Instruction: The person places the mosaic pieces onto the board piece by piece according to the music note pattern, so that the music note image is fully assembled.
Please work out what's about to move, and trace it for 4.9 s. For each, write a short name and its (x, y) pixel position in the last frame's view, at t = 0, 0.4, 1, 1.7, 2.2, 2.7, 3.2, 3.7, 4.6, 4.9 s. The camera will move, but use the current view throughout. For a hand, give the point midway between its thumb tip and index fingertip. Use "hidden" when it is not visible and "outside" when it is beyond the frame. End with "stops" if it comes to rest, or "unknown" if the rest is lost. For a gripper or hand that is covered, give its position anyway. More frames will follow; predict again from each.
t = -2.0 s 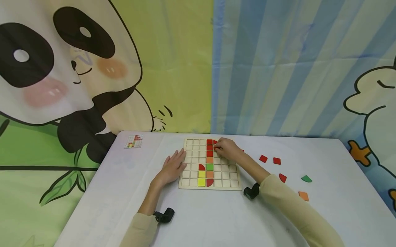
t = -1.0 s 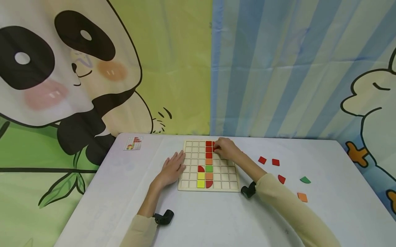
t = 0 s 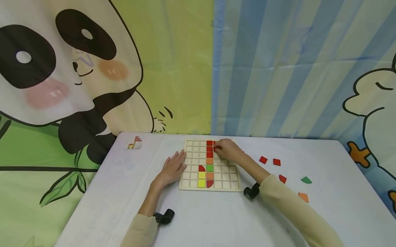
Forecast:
red square tile: (277, 163) (277, 163) (277, 163) (277, 163) (277, 162) (277, 163) (276, 162) (257, 158) (218, 159) (217, 156)
right hand: (213, 150) (223, 159) (252, 178) (274, 166) (274, 165) (276, 166) (275, 166) (255, 161) (217, 160) (215, 159)

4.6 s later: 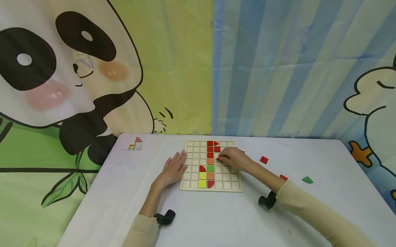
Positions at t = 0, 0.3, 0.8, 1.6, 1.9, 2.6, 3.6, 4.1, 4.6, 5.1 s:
red triangle tile: (246, 160) (246, 160) (246, 160) (246, 160) (246, 160) (246, 160) (246, 160) (246, 160) (244, 158) (236, 153)
right hand: (217, 160) (216, 159) (215, 155) (232, 156) (254, 162) (264, 172) (265, 171) (252, 167) (242, 163) (235, 156)

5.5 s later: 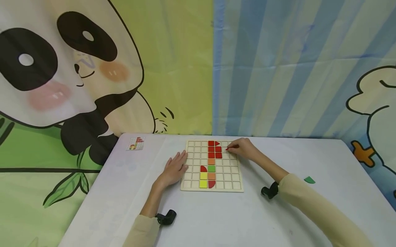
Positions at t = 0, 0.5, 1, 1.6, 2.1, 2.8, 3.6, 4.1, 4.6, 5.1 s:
red square tile: (266, 159) (266, 159) (266, 159) (266, 159) (266, 159) (266, 159) (265, 160) (251, 160) (227, 156) (225, 155)
right hand: (227, 150) (222, 149) (223, 150) (222, 151) (240, 148) (266, 159) (262, 163) (249, 162) (225, 158) (223, 158)

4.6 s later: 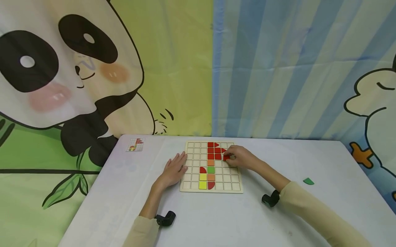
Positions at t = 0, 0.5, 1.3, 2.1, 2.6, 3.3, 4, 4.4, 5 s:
green quarter-circle tile: (308, 182) (308, 182) (308, 182) (308, 182) (308, 182) (309, 182) (309, 182) (309, 182) (281, 174)
right hand: (224, 160) (222, 159) (223, 160) (251, 167) (289, 177) (305, 185) (306, 185) (307, 185) (278, 178)

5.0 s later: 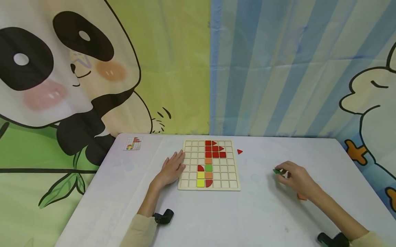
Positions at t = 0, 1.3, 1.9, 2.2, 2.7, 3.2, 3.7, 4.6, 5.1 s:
green quarter-circle tile: (278, 172) (192, 181) stops
orange square tile: (301, 197) (301, 197) (301, 197) (301, 197) (301, 197) (301, 197) (302, 193) (260, 168) (193, 174)
right hand: (275, 176) (189, 188) (192, 192) (197, 190) (270, 179) (289, 185) (298, 194) (255, 172) (191, 178)

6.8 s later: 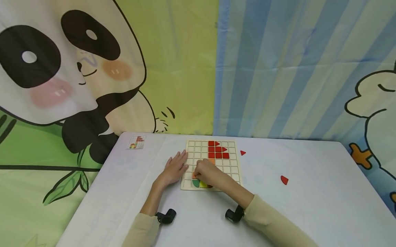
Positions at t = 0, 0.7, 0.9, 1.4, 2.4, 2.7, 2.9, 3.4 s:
red quarter-circle tile: (285, 180) (285, 180) (285, 180) (284, 178) (236, 165) (224, 164) (211, 162) (194, 165)
right hand: (193, 178) (256, 173) (280, 176) (282, 181) (234, 165) (223, 163) (209, 161) (192, 165)

